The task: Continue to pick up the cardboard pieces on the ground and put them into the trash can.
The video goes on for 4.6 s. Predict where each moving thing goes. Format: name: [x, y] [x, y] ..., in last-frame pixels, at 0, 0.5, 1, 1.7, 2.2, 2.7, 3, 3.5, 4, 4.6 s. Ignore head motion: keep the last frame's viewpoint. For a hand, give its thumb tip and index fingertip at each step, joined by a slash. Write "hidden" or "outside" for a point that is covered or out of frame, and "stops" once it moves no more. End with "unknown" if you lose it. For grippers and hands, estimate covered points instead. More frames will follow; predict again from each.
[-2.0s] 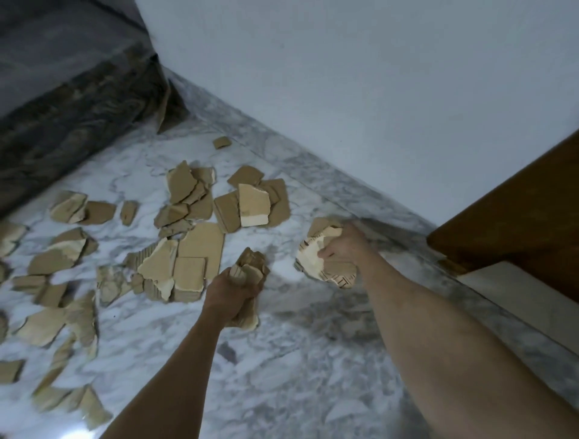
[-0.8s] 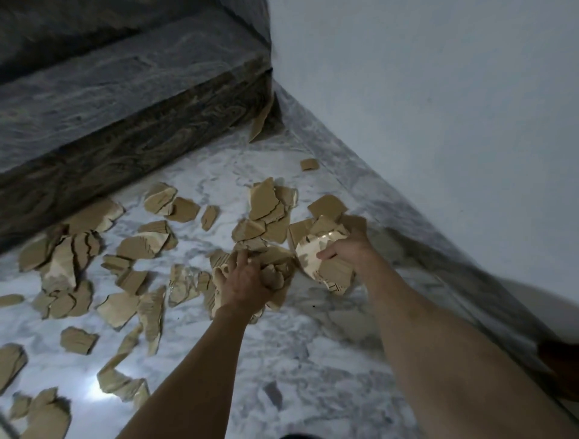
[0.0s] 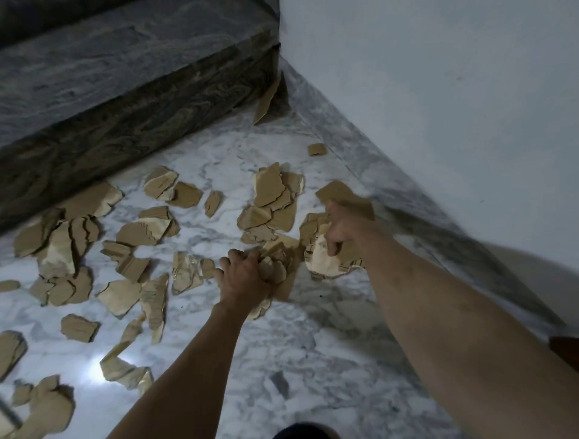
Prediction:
bunch of torn cardboard scraps: [270, 272] [278, 263] [277, 265] [256, 242] [264, 221] [265, 222] [248, 248] [262, 238] [249, 225] [233, 264]
stack of torn cardboard pieces with printed markings: [333, 249] [360, 231] [346, 238] [357, 204] [318, 217] [324, 204] [319, 206] [326, 212] [325, 189] [271, 200]
left hand: [267, 281]/[256, 249] [288, 274]/[267, 240] [281, 264]/[256, 247] [276, 245]/[264, 233] [287, 216]/[263, 209] [279, 224]/[276, 211] [259, 251]/[256, 246] [281, 237]/[268, 209] [262, 215]/[260, 207] [246, 268]/[246, 252]
right hand: [329, 256]/[328, 211] [354, 234]/[359, 222] [339, 235]/[357, 231] [353, 206]/[353, 201] [306, 213]/[333, 188] [319, 206]/[326, 183] [318, 212]/[308, 165] [318, 218]/[323, 179] [315, 196]/[326, 176] [271, 207]/[283, 174]

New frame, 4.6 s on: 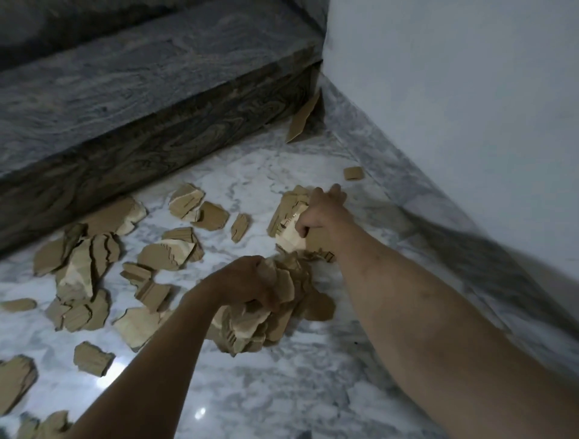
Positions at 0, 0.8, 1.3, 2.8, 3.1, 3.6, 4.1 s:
bunch of torn cardboard scraps: [262, 303] [289, 317] [264, 309] [303, 153] [298, 152] [275, 166] [158, 258]
stack of torn cardboard pieces with printed markings: [303, 228] [373, 210] [357, 257] [350, 202] [350, 201] [351, 198] [264, 230]
left hand: [278, 311]/[276, 288] [299, 319]/[284, 279] [284, 312]/[278, 293] [320, 140]/[310, 129] [309, 149]/[300, 141] [283, 158]/[281, 155] [171, 249]/[164, 243]
right hand: [304, 236]/[317, 199] [366, 206]/[367, 200] [348, 264]/[370, 245] [357, 202]/[356, 166] [358, 202]/[352, 176] [353, 204]/[349, 178] [262, 241]/[254, 206]

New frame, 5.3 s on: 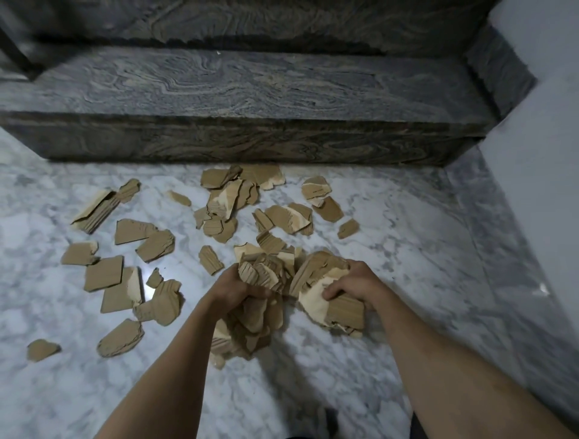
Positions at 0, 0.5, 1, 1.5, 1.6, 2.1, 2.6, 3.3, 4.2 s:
bunch of torn cardboard scraps: [253, 303] [239, 293] [234, 291] [132, 168] outside hidden hidden hidden hidden
stack of torn cardboard pieces with printed markings: [327, 294] [300, 295] [299, 284] [274, 190] [247, 140] hidden hidden hidden hidden
left hand: [270, 296]/[263, 276] [260, 281]/[243, 265] [250, 280]/[242, 263] [200, 187]/[174, 167] [144, 136]/[116, 134] unknown
right hand: [321, 299]/[336, 270] [293, 301]/[308, 260] [295, 291]/[303, 250] [260, 189]/[265, 149] [221, 136]/[235, 99] unknown

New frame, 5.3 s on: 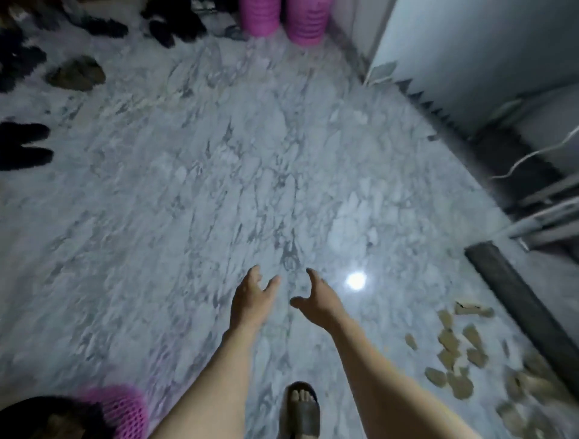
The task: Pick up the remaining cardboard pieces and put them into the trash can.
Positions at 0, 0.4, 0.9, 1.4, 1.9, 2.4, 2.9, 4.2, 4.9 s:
handful of flat brown cardboard pieces: hidden hidden [447, 378] [447, 378] [437, 379] [461, 384] [469, 389] [457, 377] [467, 352]
left hand: [278, 273]/[259, 264] [479, 281]/[454, 261] [502, 338]/[487, 306] [441, 353]/[455, 339] [414, 341]/[419, 343] [451, 347]/[451, 345] [458, 343]/[463, 340] [470, 320]/[465, 304] [465, 318]/[481, 302]
right hand: [292, 298]/[309, 265] [481, 303]/[506, 303] [498, 362]/[524, 382] [454, 373]/[479, 386] [436, 373]/[442, 389] [449, 373]/[476, 395] [460, 379]/[474, 391] [455, 364]/[466, 383] [464, 343]/[482, 359]

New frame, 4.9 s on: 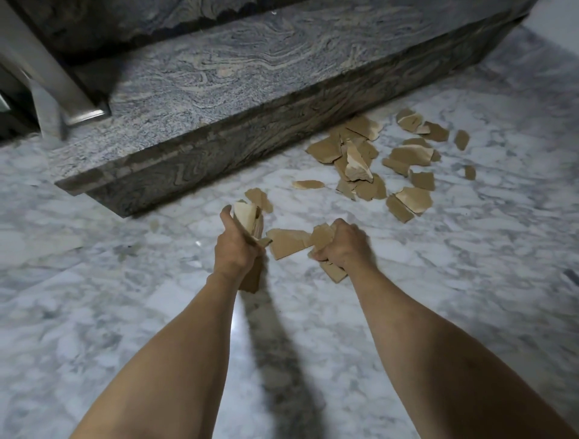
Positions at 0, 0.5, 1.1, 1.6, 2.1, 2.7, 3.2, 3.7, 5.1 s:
bunch of cardboard scraps with pale folded strip: [249, 231] [265, 199] [276, 200] [278, 256] [296, 281] [282, 239] [279, 188] [291, 179] [363, 190]
handful of flat brown cardboard pieces: [326, 249] [298, 243] [367, 232] [353, 270] [345, 258] [366, 259] [357, 196] [357, 185] [393, 197]
left hand: [265, 246]/[232, 211] [277, 208]/[262, 206] [279, 214]/[267, 203] [293, 273]/[268, 258] [298, 301]/[281, 271] [288, 257]/[277, 246] [289, 189]/[273, 190] [295, 182]/[283, 174] [361, 203]/[361, 180]
right hand: [311, 255]/[334, 227] [293, 257]/[298, 211] [351, 244]/[367, 223] [338, 284]/[355, 264] [351, 276]/[357, 258] [358, 271]/[368, 252] [340, 201]/[358, 178] [343, 187]/[361, 178] [384, 213]/[406, 184]

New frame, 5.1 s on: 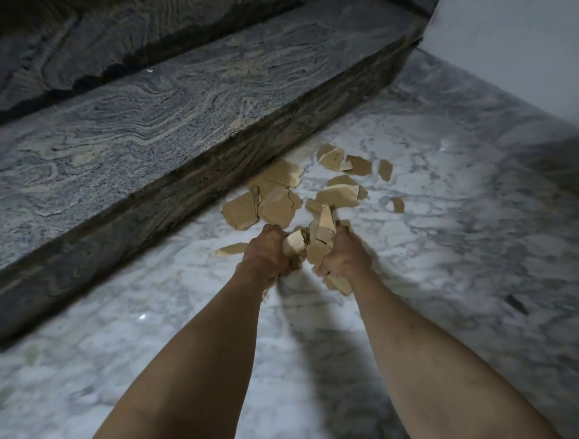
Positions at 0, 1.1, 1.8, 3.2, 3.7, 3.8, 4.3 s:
bunch of cardboard scraps with pale folded strip: [291, 248] [252, 222] [268, 225] [266, 212] [292, 245] [301, 265] [275, 241]
handful of flat brown cardboard pieces: [324, 249] [330, 240] [336, 240] [322, 244] [346, 224] [345, 227] [352, 239]
left hand: [288, 268]/[286, 239] [269, 232]/[235, 207] [283, 235]/[275, 219] [278, 222]/[272, 213] [292, 264]/[281, 241] [294, 282]/[288, 251] [297, 251]/[267, 231]
right hand: [315, 273]/[335, 233] [323, 267]/[352, 236] [326, 264]/[337, 232] [327, 252]/[330, 237] [330, 234]/[346, 221] [330, 234]/[345, 222] [337, 250]/[348, 225]

